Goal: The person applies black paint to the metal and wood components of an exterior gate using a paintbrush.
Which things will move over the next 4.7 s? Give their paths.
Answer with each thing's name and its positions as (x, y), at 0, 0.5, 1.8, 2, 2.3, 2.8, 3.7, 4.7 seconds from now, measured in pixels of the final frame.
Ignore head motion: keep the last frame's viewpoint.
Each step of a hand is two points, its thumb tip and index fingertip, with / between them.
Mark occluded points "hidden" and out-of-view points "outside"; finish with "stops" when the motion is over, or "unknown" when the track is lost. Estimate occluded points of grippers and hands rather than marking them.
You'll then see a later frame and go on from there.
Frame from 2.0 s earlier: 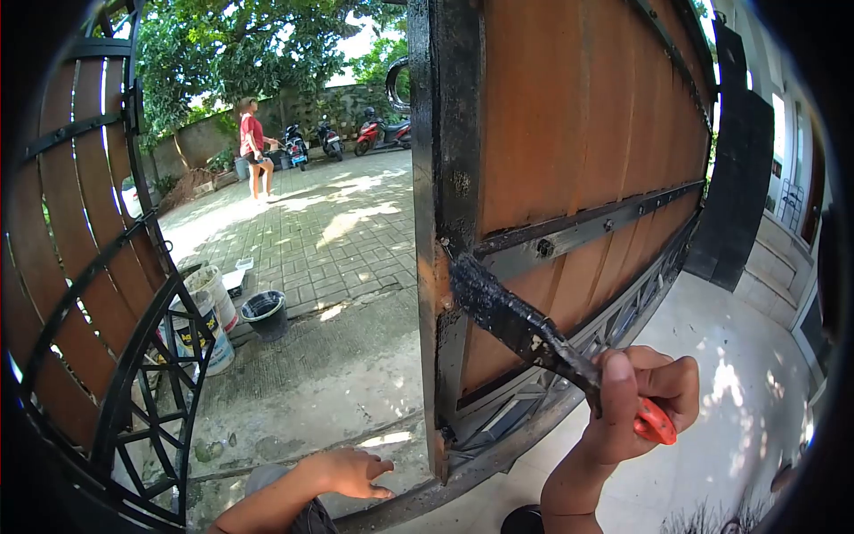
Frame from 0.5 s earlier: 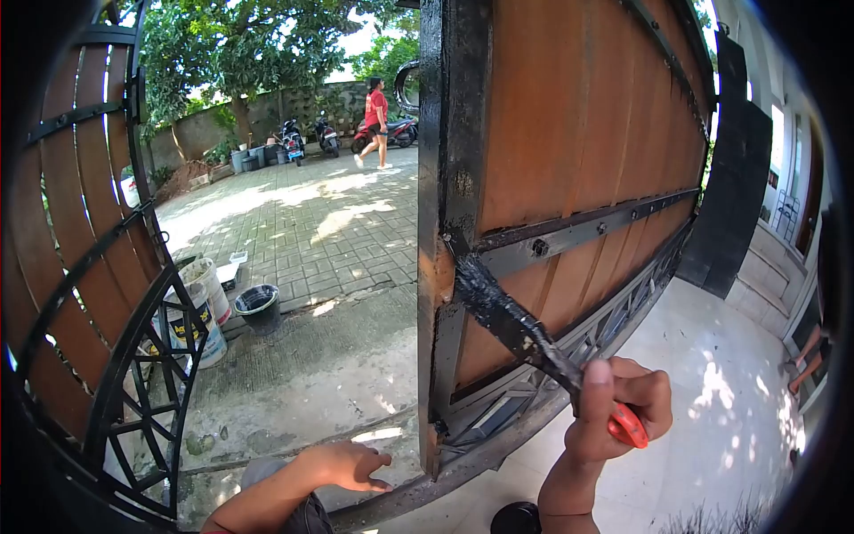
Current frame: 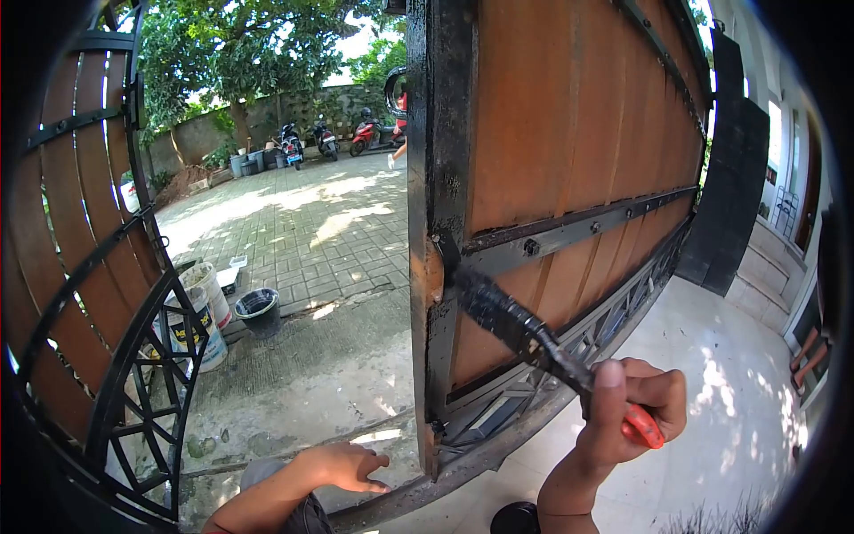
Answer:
paintbrush with red-tipped handle: (556, 358) (536, 314) (550, 290) (532, 291) (577, 279) (602, 457) (550, 510) (634, 461)
left hand: (389, 491)/(382, 465) (389, 489)/(384, 464) (381, 494)/(375, 467) (379, 493)/(373, 466) (381, 496)/(375, 470) (368, 493)/(367, 467) (371, 486)/(374, 462) (370, 469)/(371, 434)
right hand: (593, 358)/(618, 394) (586, 317)/(613, 359) (615, 260)/(642, 341) (601, 250)/(636, 331) (651, 262)/(676, 326) (613, 447)/(622, 462) (558, 502)/(562, 510) (656, 453)/(653, 461)

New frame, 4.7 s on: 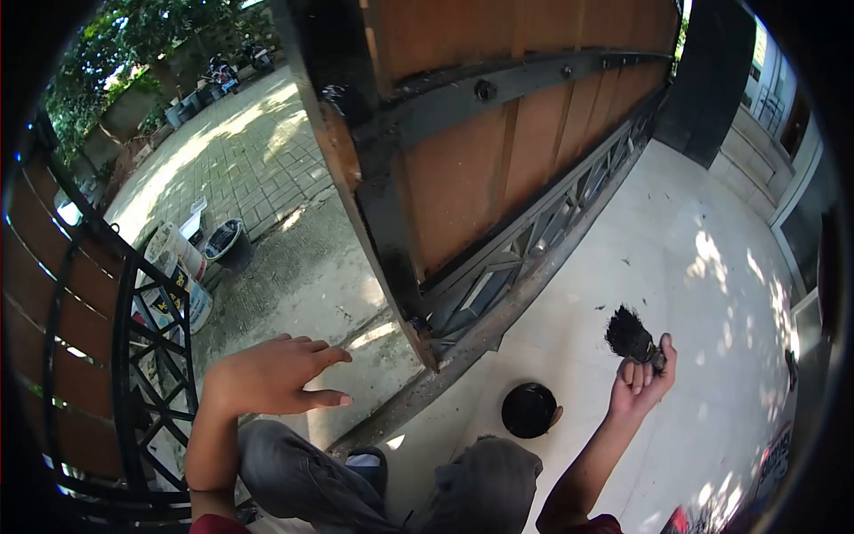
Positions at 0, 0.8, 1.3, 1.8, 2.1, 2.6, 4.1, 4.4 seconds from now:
paintbrush with red-tipped handle: (643, 350) outside (481, 1) outside outside (500, 49) (469, 309) (467, 310)
left hand: (348, 403)/(343, 357) (422, 399)/(413, 372) (414, 419)/(415, 392) (410, 411)/(412, 386) (412, 408)/(414, 376) (412, 408)/(411, 383) (377, 406)/(374, 386) (379, 404)/(378, 383)

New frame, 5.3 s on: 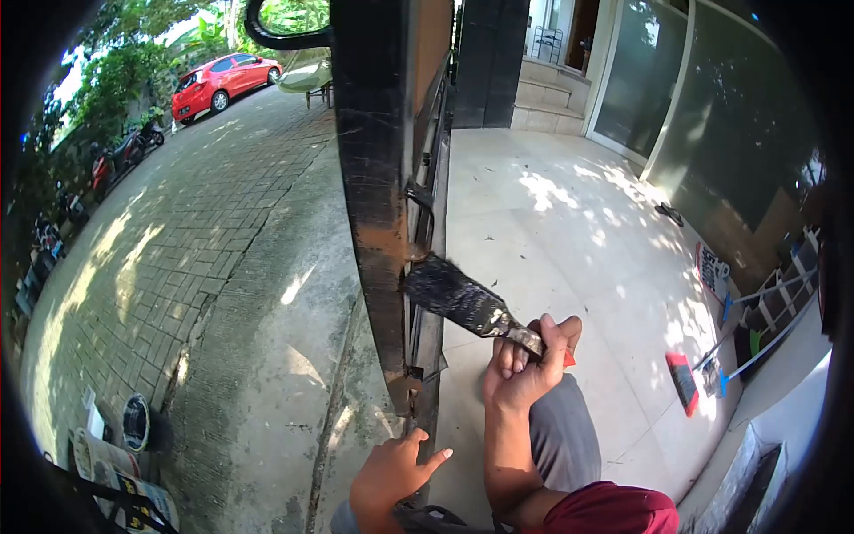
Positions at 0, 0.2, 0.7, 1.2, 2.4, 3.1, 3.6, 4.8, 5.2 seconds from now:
paintbrush with red-tipped handle: (494, 319) (495, 329) (489, 340) (568, 297) (285, 382) hidden outside (176, 400) (95, 83)
left hand: (450, 456)/(422, 436) (457, 464)/(432, 446) (464, 464)/(428, 451) (481, 449)/(447, 442) (491, 448)/(469, 438) (494, 455)/(467, 443) stops
right hand: (544, 320)/(548, 344) (547, 323)/(552, 342) (535, 322)/(544, 336) (659, 310)/(656, 318) (320, 391)/(372, 482) unknown

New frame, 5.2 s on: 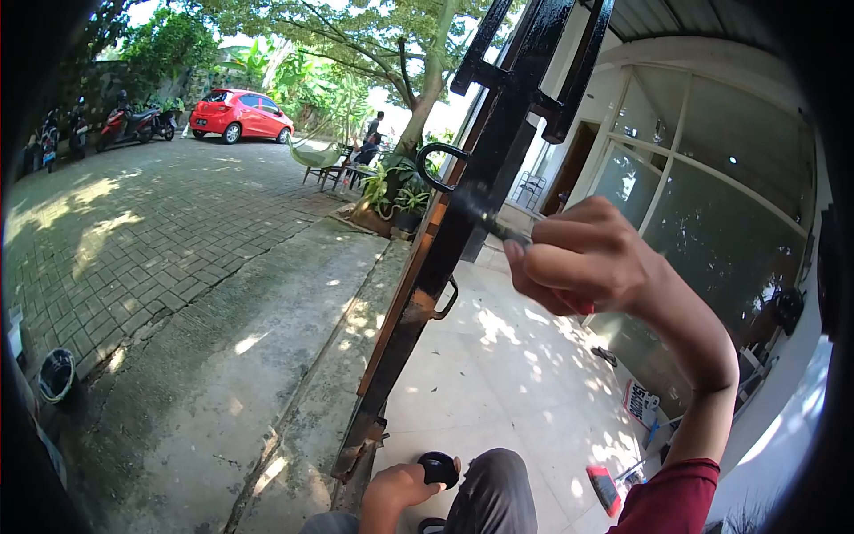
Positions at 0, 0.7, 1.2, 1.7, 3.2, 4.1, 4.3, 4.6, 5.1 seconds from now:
paintbrush with red-tipped handle: (516, 242) (563, 158) (526, 254) (500, 281) (439, 358) (467, 337) (465, 343) (433, 384) (464, 326)
left hand: (447, 486)/(415, 484) (448, 493)/(417, 489) (442, 491)/(413, 489) (443, 491)/(413, 489) (438, 491)/(406, 493) (430, 492)/(408, 490) (427, 492)/(407, 489) (423, 495)/(406, 489) (430, 492)/(407, 488)
right hand: (538, 222)/(557, 240) (575, 132)/(610, 152) (539, 254)/(572, 274) (512, 284)/(552, 306) (456, 369)/(476, 384) (474, 360)/(492, 353) (471, 371)/(491, 369) (460, 395)/(467, 393) (479, 353)/(496, 364)

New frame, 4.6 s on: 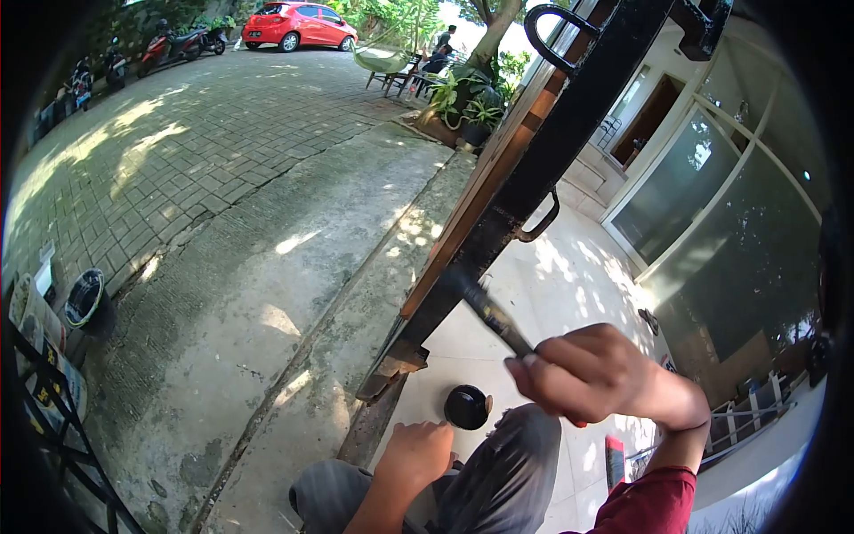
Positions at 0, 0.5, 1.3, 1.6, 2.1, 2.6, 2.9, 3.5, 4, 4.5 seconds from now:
paintbrush with red-tipped handle: (510, 336) (573, 263) (563, 284) (537, 296) (508, 322) (510, 338) (542, 313) (513, 335) (568, 331) (542, 316)
left hand: (452, 452)/(435, 443) (461, 452)/(435, 442) (462, 453)/(436, 443) (462, 452)/(434, 442) (464, 451)/(436, 442) (463, 449)/(434, 441) (463, 447)/(433, 439) (465, 449)/(432, 439) (457, 438)/(425, 426) (481, 452)/(457, 433)
right hand: (543, 359)/(555, 361) (585, 307)/(608, 331) (567, 318)/(586, 338) (550, 337)/(572, 355) (535, 341)/(557, 356) (546, 338)/(568, 352) (578, 328)/(599, 347) (543, 353)/(569, 371) (580, 366)/(595, 377) (548, 324)/(562, 355)

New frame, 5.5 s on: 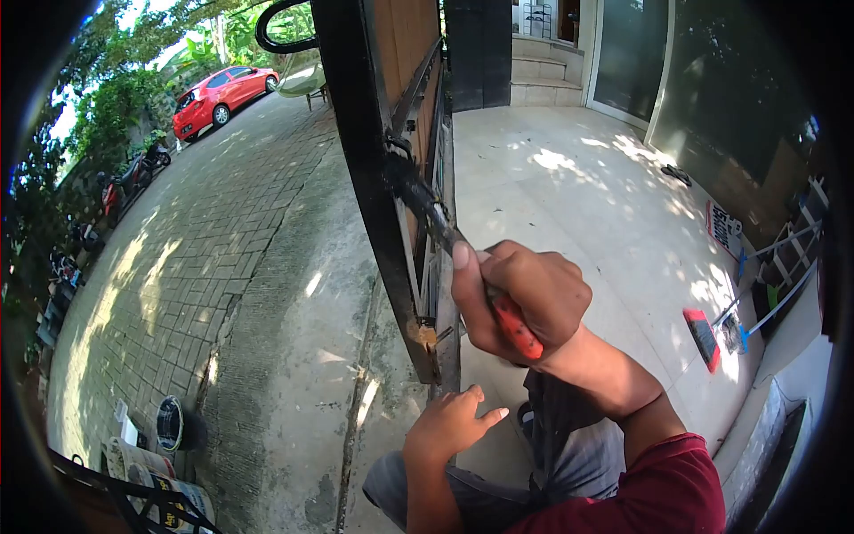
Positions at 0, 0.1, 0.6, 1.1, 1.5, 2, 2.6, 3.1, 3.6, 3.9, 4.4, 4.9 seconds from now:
paintbrush with red-tipped handle: (454, 246) (434, 237) (437, 231) (447, 220) (449, 205) (478, 161) (424, 251) (437, 201) (441, 115) (450, 173) (437, 39) outside
left hand: (506, 412)/(475, 399) (508, 413)/(477, 400) (505, 410)/(475, 400) (504, 406)/(474, 396) (502, 407)/(471, 397) (499, 405)/(469, 394) (501, 400)/(472, 392) (503, 400)/(472, 395) (502, 401)/(473, 394) (502, 402)/(471, 399) (501, 399)/(471, 402) (502, 393)/(475, 386)
right hand: (455, 252)/(478, 275) (447, 257)/(471, 282) (443, 261)/(470, 284) (445, 245)/(480, 273) (478, 203)/(522, 243) (488, 175)/(532, 206) (458, 253)/(484, 271) (452, 210)/(490, 229) (459, 157)/(508, 183) (473, 143)/(525, 177) (435, 87)/(524, 113) (409, 0)/(491, 9)

